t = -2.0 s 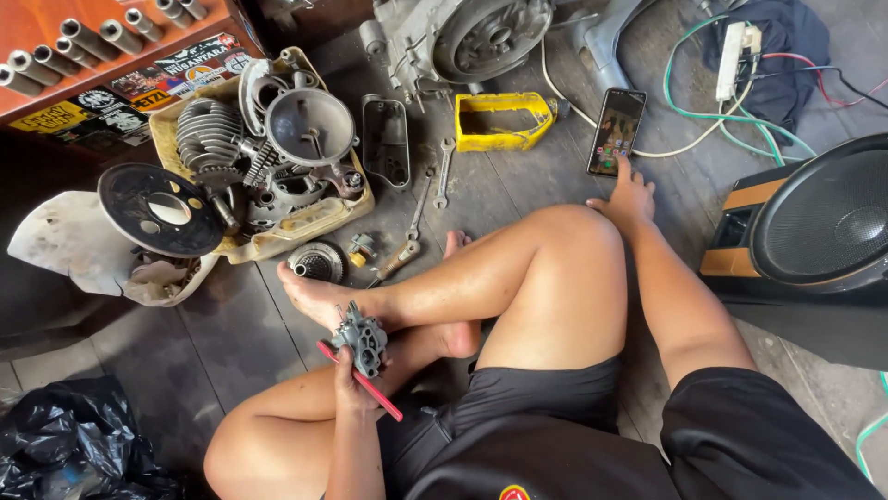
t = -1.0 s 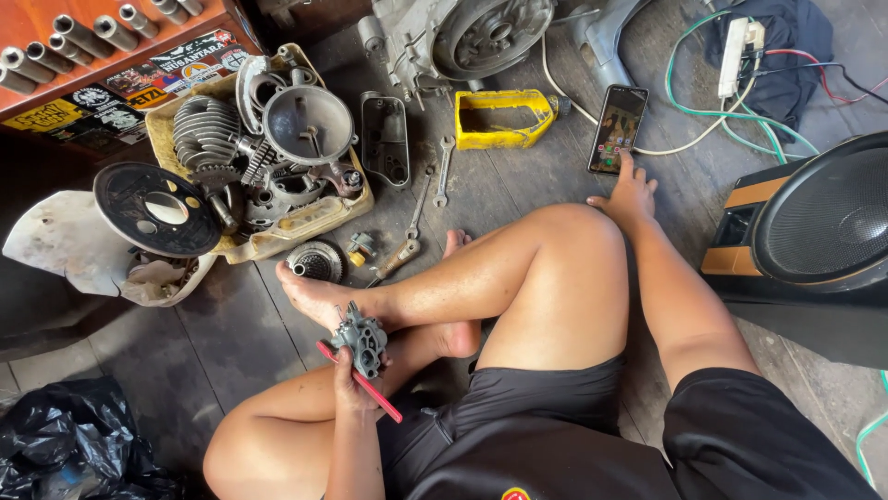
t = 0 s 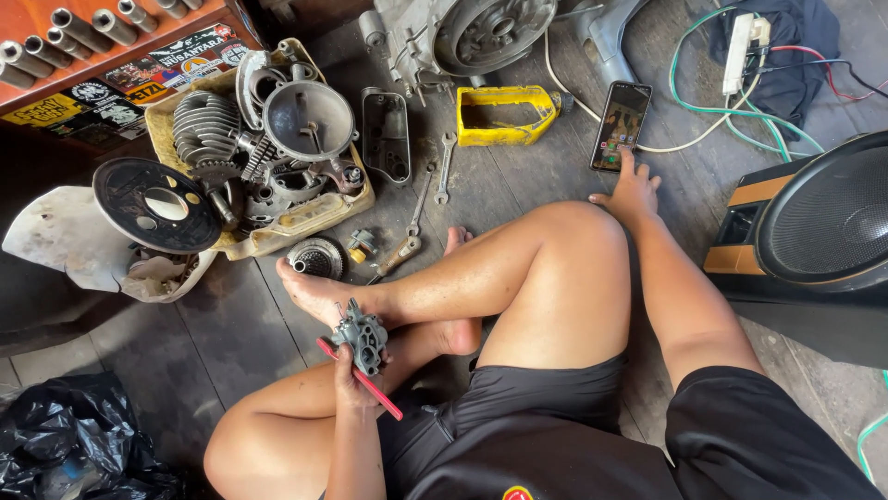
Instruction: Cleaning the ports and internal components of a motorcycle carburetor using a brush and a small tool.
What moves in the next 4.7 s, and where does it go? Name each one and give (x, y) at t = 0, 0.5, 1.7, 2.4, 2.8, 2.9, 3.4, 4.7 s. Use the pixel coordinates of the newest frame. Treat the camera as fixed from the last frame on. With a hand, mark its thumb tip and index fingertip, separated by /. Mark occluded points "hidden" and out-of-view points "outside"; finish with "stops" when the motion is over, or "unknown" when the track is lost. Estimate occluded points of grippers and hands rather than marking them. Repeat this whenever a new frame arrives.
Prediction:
grey metal carburetor: (361, 337) (362, 338) (355, 325) (353, 322) (359, 324) (362, 321) (359, 320) outside
red-handled brush: (364, 379) (364, 380) (364, 367) (368, 359) (373, 356) (371, 350) (369, 351) outside
left hand: (343, 347)/(363, 327) (345, 348)/(364, 326) (332, 338)/(356, 314) (318, 335)/(350, 308) (342, 331)/(359, 308) (346, 326)/(361, 305) (344, 329)/(360, 309) (128, 324)/outside
right hand: (598, 201)/(623, 147) (597, 202)/(630, 147) (598, 191)/(641, 164) (598, 190)/(639, 164) (602, 197)/(634, 163) (602, 196)/(635, 165) (603, 171)/(626, 142) (579, 157)/(606, 144)

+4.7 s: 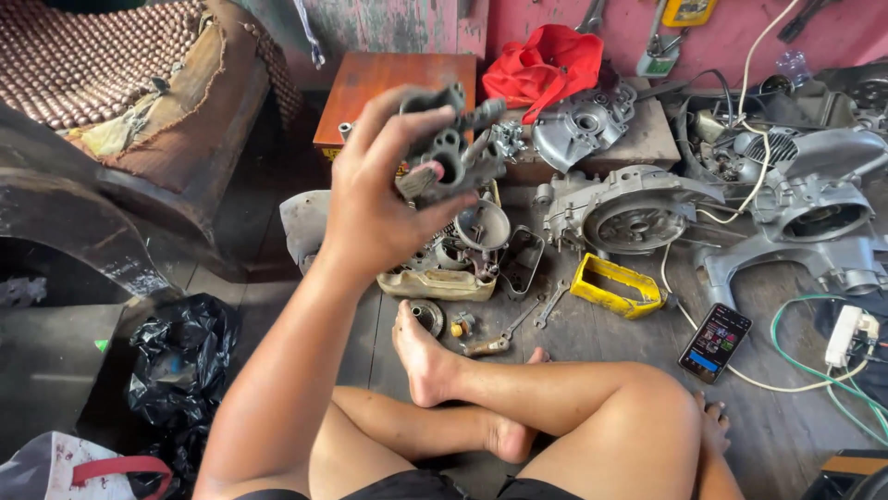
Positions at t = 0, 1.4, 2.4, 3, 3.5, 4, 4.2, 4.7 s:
grey metal carburetor: (447, 146) (369, 189) (399, 322) (419, 382) (392, 385) (432, 373) (435, 371) (443, 364)
red-handled brush: (431, 171) (342, 286) (312, 305) (392, 403) (391, 401) (431, 387) (433, 386) (440, 376)
left hand: (470, 202)/(448, 118) (404, 229)/(361, 152) (388, 361)/(400, 263) (410, 400)/(405, 356) (359, 379)/(402, 356) (402, 359)/(445, 343) (408, 356)/(452, 344) (416, 349)/(456, 338)
right hand: (672, 342)/(699, 346) (445, 328)/(463, 275) (476, 349)/(473, 338) (442, 405)/(441, 372) (656, 367)/(665, 353) (697, 393)/(739, 370) (695, 387)/(739, 362) (692, 376)/(731, 345)

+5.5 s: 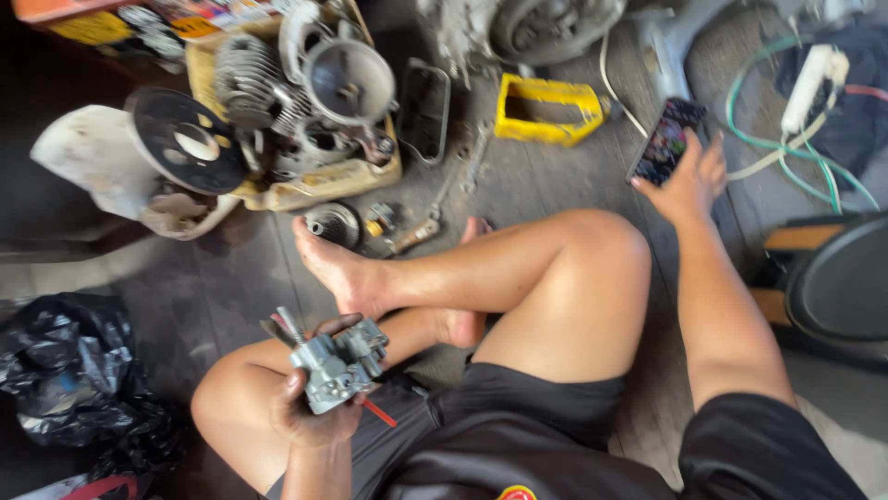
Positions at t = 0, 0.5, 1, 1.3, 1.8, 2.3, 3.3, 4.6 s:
grey metal carburetor: (340, 364) (324, 385) (312, 432) (268, 473) (366, 418) (396, 398) (344, 210) (420, 262)
red-handled brush: (341, 385) (324, 414) (313, 461) outside (333, 443) (356, 410) (346, 389) (329, 220)
left hand: (291, 373)/(354, 313) (274, 406)/(328, 327) (265, 466)/(306, 376) outside/(265, 412) (333, 437)/(335, 351) (364, 408)/(338, 323) (368, 370)/(355, 340) (345, 232)/(348, 224)
right hand: (637, 187)/(691, 135) (653, 220)/(682, 185) outside (143, 44)/(204, 47) (384, 312)/(379, 309) (378, 341)/(371, 340) (363, 242)/(363, 158) (429, 261)/(446, 245)

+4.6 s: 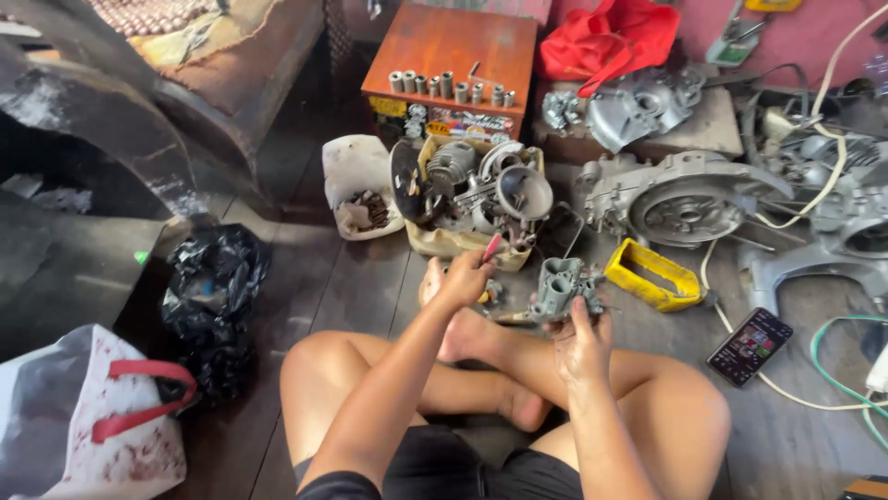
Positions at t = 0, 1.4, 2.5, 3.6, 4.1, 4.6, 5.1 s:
grey metal carburetor: (565, 290) (495, 401) (460, 342) (470, 337) stops
red-handled brush: (488, 251) (488, 356) (503, 355) (512, 333) (505, 333) (504, 337) (498, 334)
left hand: (495, 264)/(496, 263) (502, 384)/(504, 370) (446, 334)/(465, 332) (458, 330)/(473, 322) (457, 327)/(472, 318) (447, 319)/(464, 311) (462, 327)/(472, 311)
right hand: (575, 289)/(588, 290) (490, 364)/(482, 358) (480, 354)/(472, 328) (495, 337)/(491, 322) (498, 334)/(492, 321) (500, 342)/(499, 332) (492, 340)/(493, 331)

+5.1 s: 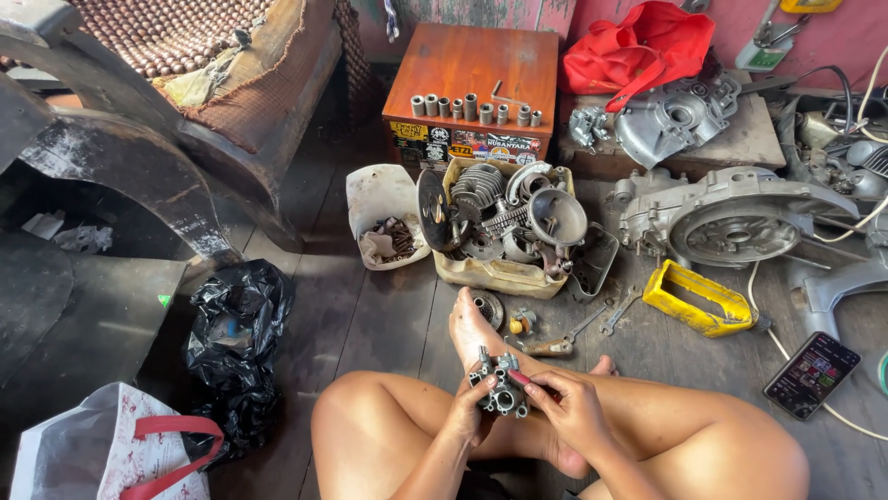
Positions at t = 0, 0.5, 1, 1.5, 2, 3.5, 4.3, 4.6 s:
grey metal carburetor: (499, 385) (505, 389) (501, 375) (510, 400) (510, 405) (509, 400) (516, 408) (514, 415)
red-handled brush: (534, 387) (540, 383) (535, 370) (569, 400) (550, 395) (560, 369) (557, 376) (555, 377)
left hand: (494, 380)/(500, 359) (503, 384)/(505, 361) (489, 376)/(484, 349) (514, 391)/(510, 376) (504, 378)/(506, 373) (502, 392)/(514, 376) (508, 389)/(523, 385) (517, 383)/(521, 385)
right hand: (528, 394)/(528, 384) (536, 389)/(535, 380) (541, 384)/(533, 369) (537, 403)/(535, 399) (556, 400)/(563, 404) (554, 372)/(612, 325) (571, 374)/(565, 362) (567, 369)/(562, 363)

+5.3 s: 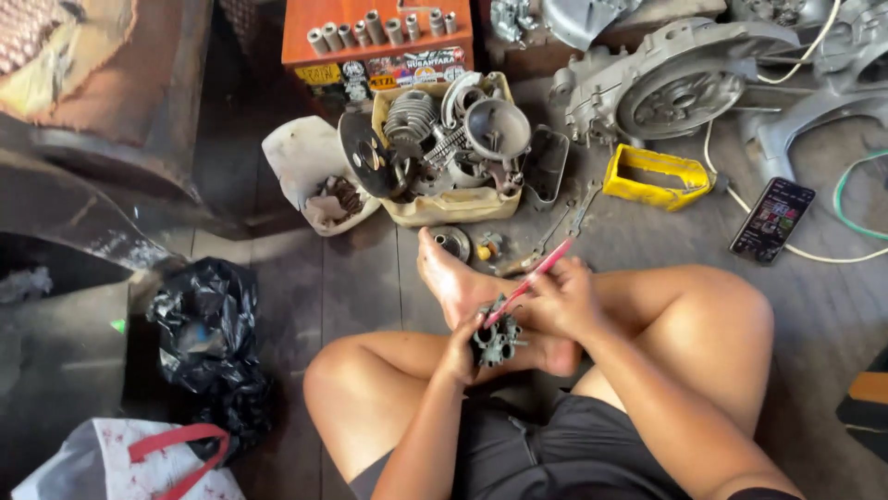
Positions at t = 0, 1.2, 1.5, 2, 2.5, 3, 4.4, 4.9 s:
grey metal carburetor: (495, 336) (496, 328) (489, 319) (484, 327) (474, 320) (460, 316) (462, 316) (471, 321)
red-handled brush: (527, 285) (543, 269) (550, 262) (524, 294) (518, 292) (505, 304) (506, 299) (530, 275)
left hand: (482, 303)/(497, 300) (473, 311)/(492, 293) (484, 313)/(471, 277) (464, 311)/(466, 304) (458, 311)/(465, 296) (451, 314)/(451, 294) (458, 315)/(453, 294) (469, 319)/(456, 295)
right hand: (535, 270)/(534, 269) (553, 256)/(552, 252) (561, 250)/(563, 246) (537, 271)/(537, 268) (532, 278)/(526, 269) (521, 292)/(516, 285) (522, 286)/(515, 282) (538, 272)/(532, 263)

